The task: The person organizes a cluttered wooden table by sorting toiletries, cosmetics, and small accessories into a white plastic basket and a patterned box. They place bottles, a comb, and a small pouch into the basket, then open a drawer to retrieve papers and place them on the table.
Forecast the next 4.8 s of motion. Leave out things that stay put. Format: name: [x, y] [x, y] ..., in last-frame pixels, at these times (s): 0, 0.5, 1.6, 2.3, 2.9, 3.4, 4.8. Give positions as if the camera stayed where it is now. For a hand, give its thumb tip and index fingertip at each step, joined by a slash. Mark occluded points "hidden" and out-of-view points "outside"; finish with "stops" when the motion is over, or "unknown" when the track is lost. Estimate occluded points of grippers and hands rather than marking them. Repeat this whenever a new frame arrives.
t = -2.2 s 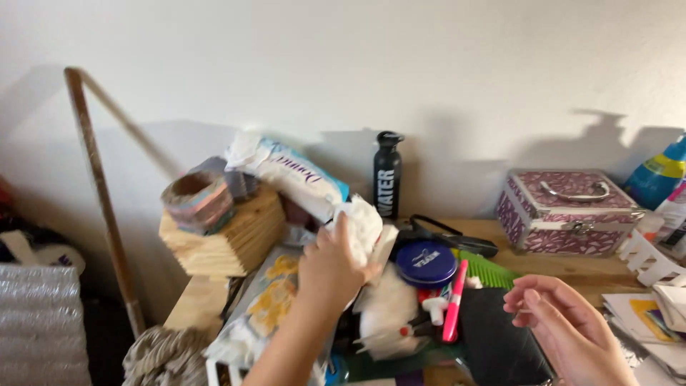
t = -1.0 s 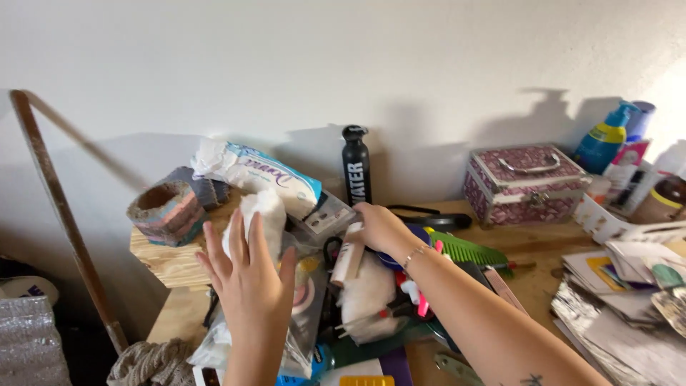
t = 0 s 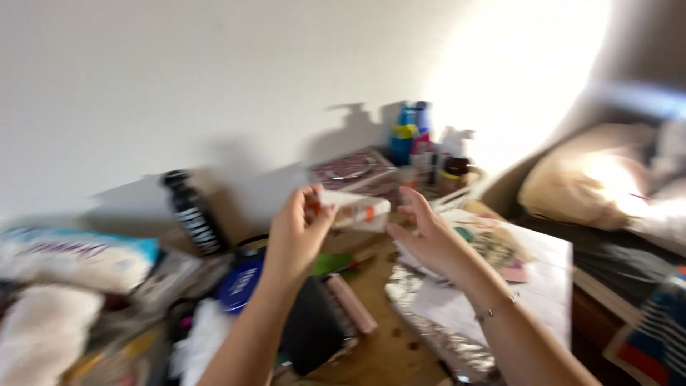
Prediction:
white bottle with orange label: [354, 210] [417, 163] hidden [419, 175] stops
black hair straightener: [279, 247] [279, 247] [279, 247] [279, 247] [277, 246] [172, 271] [178, 317]
black zip wallet: [313, 325] [313, 325] [313, 325] [313, 325] [313, 325] [313, 325] [383, 256]
left hand: [335, 208]/[321, 192] [417, 150]/[411, 143] [420, 163]/[424, 147] [267, 242]/[266, 248] [264, 248]/[265, 241] [167, 288]/[163, 276] outside
right hand: [382, 232]/[389, 197] [422, 240]/[422, 239] [422, 236]/[421, 238] [427, 240]/[427, 239] [428, 239]/[428, 237] [402, 246]/[402, 241] [367, 290]/[374, 258]

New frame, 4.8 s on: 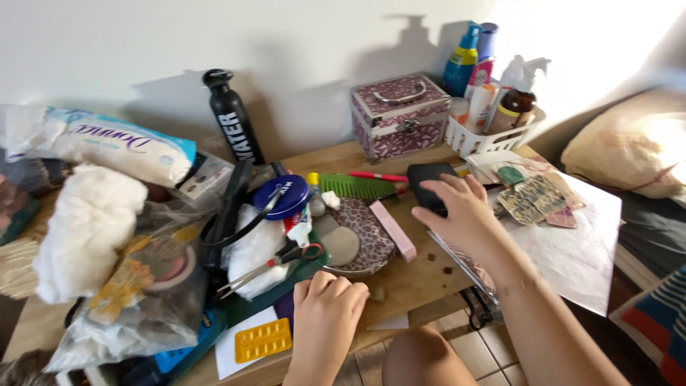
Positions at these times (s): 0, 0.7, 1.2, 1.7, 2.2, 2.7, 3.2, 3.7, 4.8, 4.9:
leopard print pouch: [359, 236] [359, 236] [359, 236] [359, 236] [348, 224] [370, 157] [369, 167] [374, 174] [359, 210] [359, 211]
floral notebook: hidden hidden hidden hidden hidden [368, 251] [369, 239] [370, 226] hidden hidden
left hand: [366, 294]/[361, 298] [369, 281]/[359, 294] [370, 282]/[359, 290] [368, 276]/[356, 288] [341, 274]/[330, 261] [349, 275]/[346, 252] [392, 282]/[357, 243] [346, 225]/[332, 220] [321, 207]/[322, 188] [348, 218]/[346, 200]
right hand: [415, 212]/[423, 185] [422, 297]/[418, 264] [396, 298]/[399, 269] [394, 299]/[399, 273] [377, 229]/[366, 222] [426, 143]/[422, 139] [423, 176]/[424, 169] [412, 189]/[433, 183] [387, 210]/[400, 202] [389, 222]/[390, 214]

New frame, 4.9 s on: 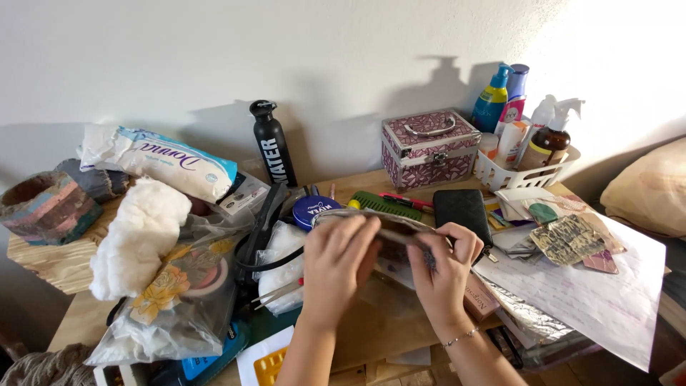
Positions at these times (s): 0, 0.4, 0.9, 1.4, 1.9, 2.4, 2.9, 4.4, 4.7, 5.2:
leopard print pouch: [386, 234] [375, 248] [381, 241] [372, 241] [365, 257] [383, 256] [382, 244] [386, 232] stops
bunch of pens: hidden hidden hidden [387, 230] [283, 128] [398, 198] hidden [386, 198] stops
left hand: [375, 239]/[374, 222] [367, 267]/[352, 279] [395, 263]/[398, 235] [378, 248]/[394, 226] [288, 103]/[293, 106] [389, 208]/[394, 191] [414, 174]/[389, 181] [370, 235]/[368, 237] [363, 220]/[364, 225] [364, 225]/[365, 226]
right hand: [415, 246]/[416, 240] [421, 246]/[417, 220] [422, 248]/[416, 215] [413, 242]/[408, 218] [407, 264]/[424, 249] [417, 267]/[426, 233] [417, 253]/[435, 210] [394, 254]/[428, 208] stops

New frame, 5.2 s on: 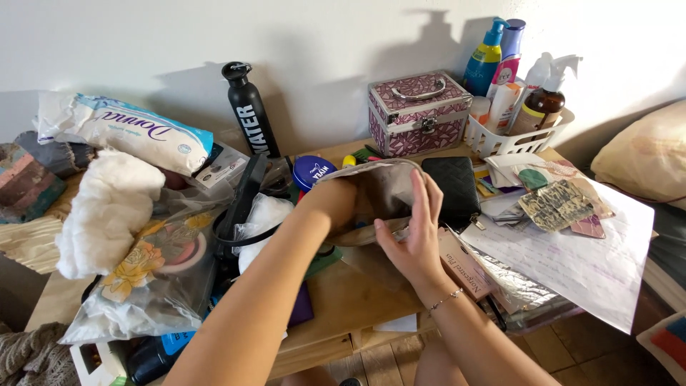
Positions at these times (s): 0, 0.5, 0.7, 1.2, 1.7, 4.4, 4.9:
leopard print pouch: [371, 202] [391, 160] [360, 146] [328, 140] [321, 150] stops
clear plastic box with dark label: [220, 170] [220, 170] [220, 170] [220, 170] [211, 166] [409, 74] [406, 77]
left hand: [348, 195]/[349, 196] [262, 227]/[265, 225] [204, 251]/[208, 248] [171, 300]/[132, 270] [195, 308]/[142, 263] unknown
right hand: [376, 220]/[414, 173] [393, 197]/[420, 160] [369, 153]/[371, 116] [283, 173]/[275, 173] [219, 163]/[228, 150] [408, 92]/[412, 79] [405, 92]/[405, 75]

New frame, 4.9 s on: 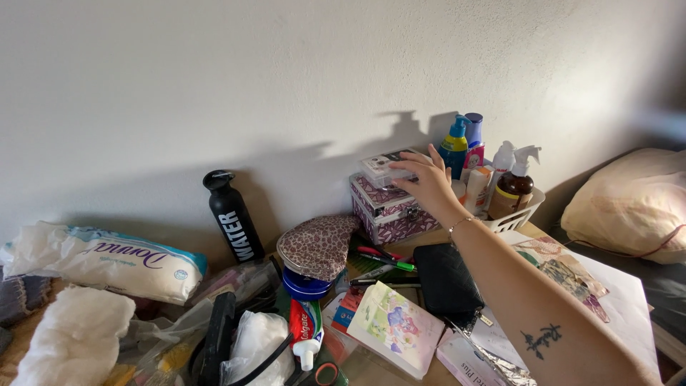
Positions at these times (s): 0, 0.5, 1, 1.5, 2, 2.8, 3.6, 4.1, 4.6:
black hair straightener: [219, 339] [219, 339] [219, 339] [219, 339] [219, 339] [237, 310] [228, 319] stops
red and black scissors: [324, 375] [324, 375] [324, 375] [324, 375] [324, 375] [324, 375] [324, 375] [321, 367] [319, 359]
small white bag of cotton: [260, 348] [260, 348] [260, 348] [260, 348] [260, 348] [282, 304] [289, 326] [284, 324] [273, 319]
black headband: [265, 361] [265, 361] [265, 361] [265, 361] [265, 361] [266, 304] [281, 340] [276, 361] outside
right hand: [391, 182]/[389, 167] [295, 250]/[288, 211] [199, 311]/[187, 300] [240, 359]/[232, 345] outside [257, 363]/[253, 339] [359, 364]/[366, 350] [357, 361]/[323, 335] [342, 336]/[345, 326]

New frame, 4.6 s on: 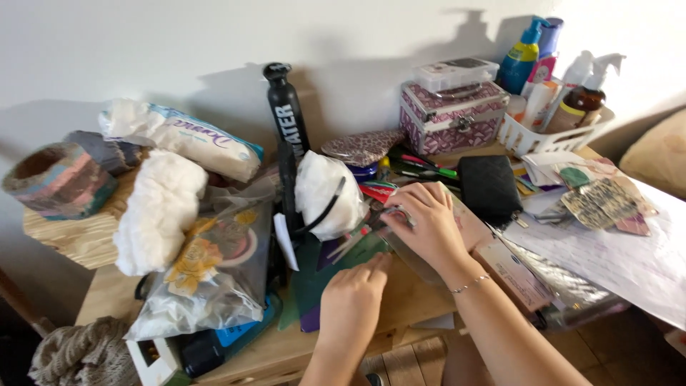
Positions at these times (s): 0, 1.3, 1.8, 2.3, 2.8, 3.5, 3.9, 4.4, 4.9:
clear case with pink contents: hidden [376, 221] [380, 226] [395, 218] [434, 69] [461, 56] stops
red and black scissors: [362, 233] [385, 203] [449, 176] [442, 181] stops
green plastic sheet: [316, 273] [321, 240] [326, 240] [334, 248] [341, 256] stops
left hand: [372, 281]/[388, 259] [404, 236]/[361, 231] [356, 243]/[359, 239] [411, 236]/[365, 211] [437, 70]/[404, 67] [459, 77]/[455, 58] [485, 93]/[472, 50] [377, 263]/[366, 225] [369, 276]/[360, 247]
right hand: [385, 216]/[388, 208] [407, 228]/[402, 208] [417, 216]/[444, 184] [421, 226]/[430, 218] [403, 234]/[411, 212] [383, 239]/[397, 220] [392, 237]/[401, 214] [396, 232]/[394, 214] [420, 250]/[413, 242]

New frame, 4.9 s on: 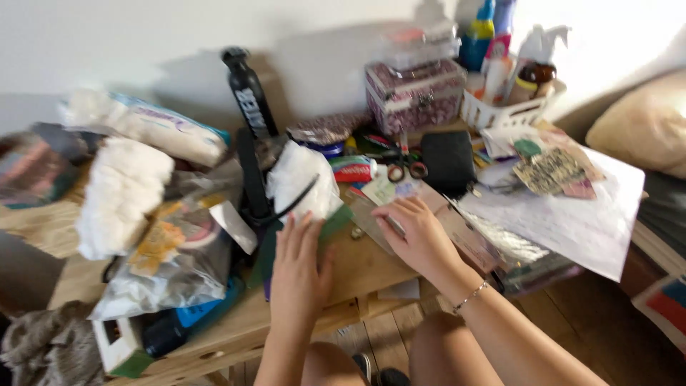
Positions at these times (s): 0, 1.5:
left hand: [331, 249]/[322, 222] [330, 250]/[310, 230]
right hand: [380, 222]/[374, 215] [557, 284]/[536, 271]

